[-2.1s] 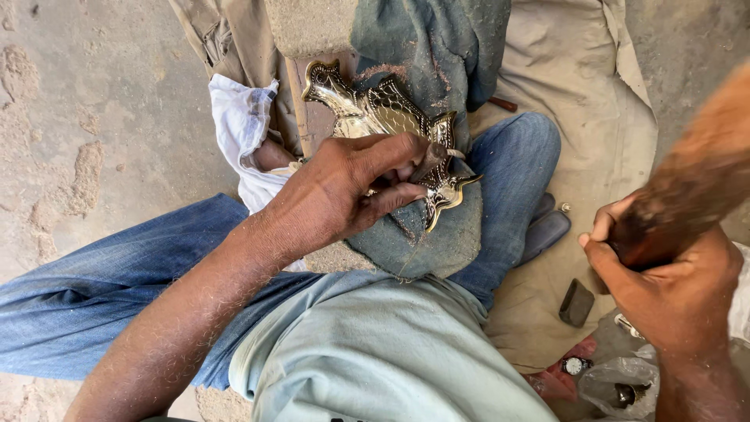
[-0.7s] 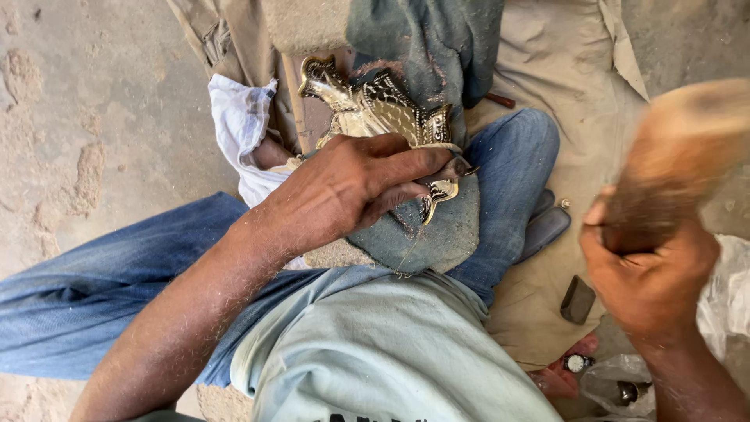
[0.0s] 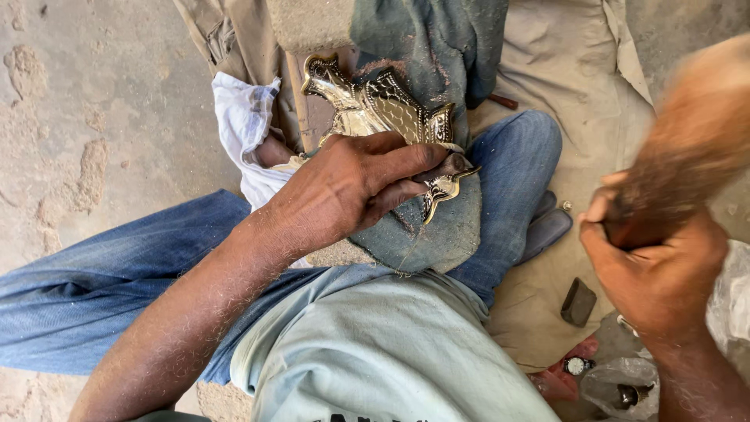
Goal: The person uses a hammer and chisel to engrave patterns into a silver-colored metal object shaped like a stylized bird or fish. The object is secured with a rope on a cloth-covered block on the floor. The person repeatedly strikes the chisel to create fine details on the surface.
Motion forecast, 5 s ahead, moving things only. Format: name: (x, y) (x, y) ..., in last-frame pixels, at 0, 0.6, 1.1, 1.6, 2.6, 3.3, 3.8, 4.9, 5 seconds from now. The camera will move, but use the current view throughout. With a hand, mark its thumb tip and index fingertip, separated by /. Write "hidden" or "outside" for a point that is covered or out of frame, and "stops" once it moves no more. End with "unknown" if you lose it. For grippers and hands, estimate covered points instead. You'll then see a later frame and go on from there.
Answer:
wooden mallet stick: (686, 150) (561, 174) (550, 183) (643, 167) (682, 101) (483, 162) (480, 143) (489, 123) (506, 129)
small metal chisel: (445, 168) (426, 172) (428, 175) (427, 177) (363, 172) (366, 172) (368, 173) (374, 164) (378, 165)
left hand: (428, 192)/(448, 150) (412, 195)/(434, 153) (411, 199)/(432, 160) (412, 198)/(431, 160) (385, 194)/(361, 172) (386, 194)/(367, 182) (391, 181)/(369, 167) (393, 184)/(371, 159) (396, 187)/(374, 166)
right hand: (589, 209)/(609, 182) (585, 214)/(609, 190) (595, 214)/(610, 178) (583, 204)/(599, 187) (584, 201)/(610, 180) (637, 174)/(595, 110) (636, 190)/(604, 98) (613, 168)/(590, 99) (623, 169)/(600, 96)

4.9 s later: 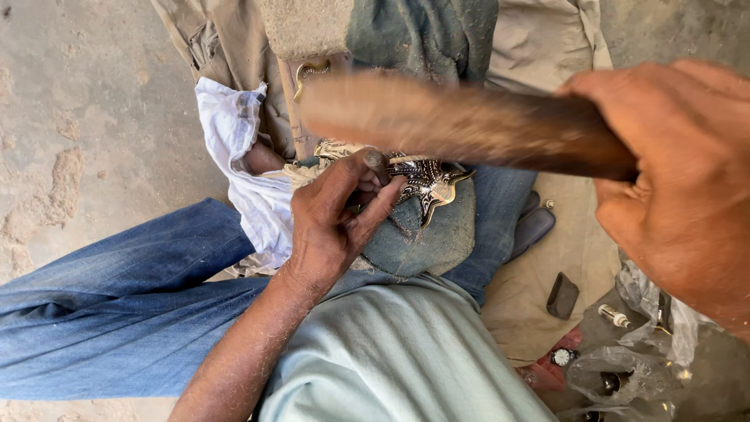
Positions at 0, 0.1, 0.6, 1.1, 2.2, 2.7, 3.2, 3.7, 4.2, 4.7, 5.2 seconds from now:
wooden mallet stick: (492, 127) (508, 132) (496, 144) (378, 106) (657, 129) (665, 256) (650, 254) (624, 212) (558, 190) (570, 185) (662, 236)
small metal chisel: (377, 168) (381, 169) (376, 179) (348, 177) (429, 157) (448, 181) (456, 204) (437, 166) (425, 160) (432, 165) (459, 163)
left hand: (396, 187)/(375, 163) (399, 190)/(378, 169) (394, 190)/(380, 177) (378, 187)/(351, 188) (423, 190)/(434, 143) (434, 207)/(470, 161) (445, 219)/(497, 204) (430, 194)/(443, 165) (420, 191)/(426, 149) (422, 189)/(432, 151) (443, 193)/(471, 146)
right hand: (608, 166)/(588, 103) (617, 167)/(597, 101) (612, 172)/(587, 108) (565, 127)/(512, 58) (561, 220)/(591, 184) (567, 255)/(592, 252) (533, 258)/(552, 258) (529, 264)/(547, 259) (599, 245)/(622, 178) (616, 250)/(647, 196) (571, 271)/(604, 228)

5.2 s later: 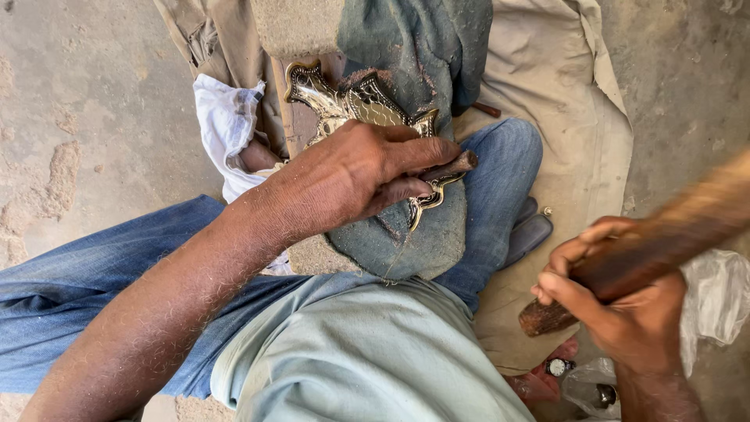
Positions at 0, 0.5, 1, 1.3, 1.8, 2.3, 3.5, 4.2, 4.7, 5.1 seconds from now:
wooden mallet stick: (650, 249) (655, 281) (516, 254) (606, 220) (670, 228) (602, 195) (592, 201) (430, 60) (394, 88) (419, 89)
small metal chisel: (448, 168) (468, 188) (463, 211) (364, 154) (406, 167) (427, 172) (333, 140) (330, 153) (334, 151) (336, 149)
left hand: (431, 196)/(461, 151) (451, 200)/(500, 181) (445, 192)/(485, 197) (387, 187)/(371, 164) (404, 205)/(407, 165) (414, 202)/(440, 153) (358, 175)/(337, 142) (359, 172)/(329, 155) (358, 167)/(331, 157) (358, 170)/(333, 162)
right hand: (559, 281)/(592, 239) (555, 268)/(569, 269) (496, 284)/(511, 282) (530, 251)/(548, 234) (574, 249)/(624, 211) (556, 271)/(584, 238) (530, 260)/(553, 218) (589, 78)/(533, 2) (507, 105)/(463, 25) (543, 118)/(505, 56)

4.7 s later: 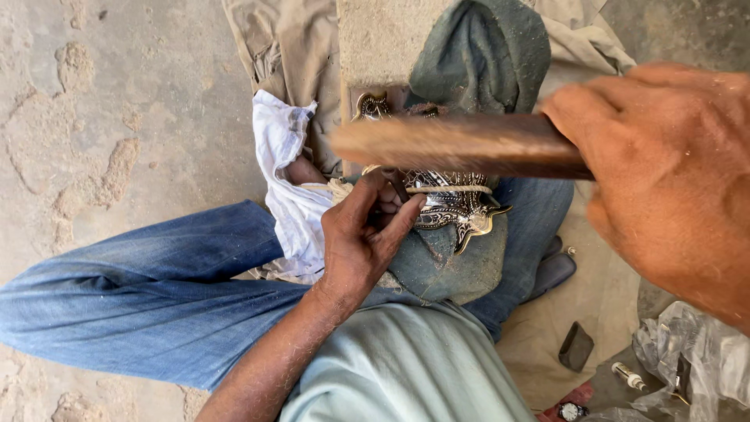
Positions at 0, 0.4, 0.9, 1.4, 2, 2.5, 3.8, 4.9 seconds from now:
wooden mallet stick: (475, 144) (493, 146) (516, 160) (518, 143) (538, 178) (543, 156) (439, 72) (501, 127)
small metal chisel: (397, 185) (399, 183) (403, 187) (406, 187) (417, 190) (419, 189) (370, 189) (381, 192)
left hand: (417, 202)/(393, 190) (416, 204)/(394, 195) (417, 206)/(398, 187) (420, 209)/(402, 181) (426, 213)/(407, 202) (424, 217)/(421, 179) (403, 202)/(373, 203) (411, 205)/(381, 202)
right hand: (577, 175)/(551, 105) (607, 190)/(582, 134) (623, 190)/(594, 132) (631, 205)/(614, 144) (635, 208)/(615, 164) (639, 212)/(624, 165) (586, 156)/(534, 92) (648, 174)/(625, 104)

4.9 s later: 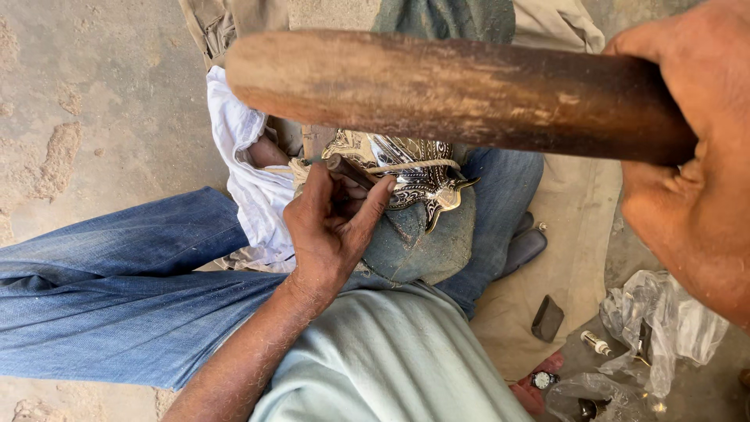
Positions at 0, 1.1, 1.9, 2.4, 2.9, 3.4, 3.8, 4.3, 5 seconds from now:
wooden mallet stick: (475, 94) (488, 115) (475, 110) (563, 85) (550, 115) (543, 158) (555, 127) (445, 95) (372, 87)
small metal chisel: (354, 172) (374, 165) (379, 168) (388, 168) (398, 166) (399, 174) (402, 168) (343, 177) (357, 180)
left hand: (386, 184)/(354, 182) (396, 184)/(368, 181) (402, 189)/(379, 182) (408, 194)/(384, 184) (409, 196)/(394, 173) (409, 197)/(397, 174) (407, 200)/(404, 165) (380, 184)/(363, 177) (388, 190)/(367, 197)
right hand: (629, 137)/(605, 60) (608, 165)/(589, 100) (609, 169)/(595, 96) (603, 139)/(606, 78) (651, 193)/(623, 146) (638, 189)/(618, 136) (631, 185)/(616, 149) (625, 149)/(608, 88) (587, 131)/(540, 76)

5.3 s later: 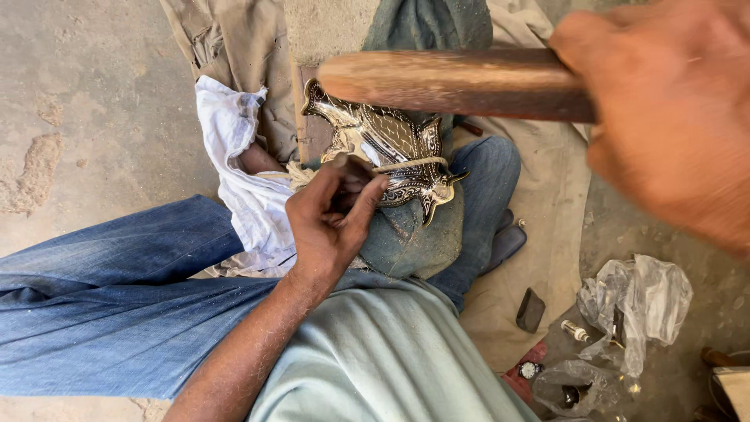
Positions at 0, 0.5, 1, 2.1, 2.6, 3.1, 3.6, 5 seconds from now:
wooden mallet stick: (469, 84) (500, 230) (470, 282) stops
small metal chisel: (356, 170) (266, 137) (280, 117) (361, 33) outside outside hidden hidden
engraved shiny metal ornament: (382, 143) (382, 143) (374, 165) (375, 187) (360, 206) (343, 233) (354, 227) (386, 192)
grey-green cloth: (431, 41) (431, 41) (431, 41) (434, 122) (413, 79) (362, 56) (362, 78) (362, 78)
knotted beige rope: (384, 168) (384, 168) (384, 168) (384, 168) (396, 229) (357, 155) stops
left hand: (380, 182)/(362, 172) (298, 153)/(280, 141) (305, 137)/(292, 116) (382, 47)/(387, 8) outside outside (381, 321)/(413, 283) (400, 298)/(402, 289)
right hand: (596, 101)/(561, 63) (487, 267)/(508, 227) (470, 245)/(482, 216) (412, 279)/(416, 269) (408, 290)/(409, 279) (409, 295)/(411, 282) (457, 253)/(455, 237) (511, 297)/(501, 290)

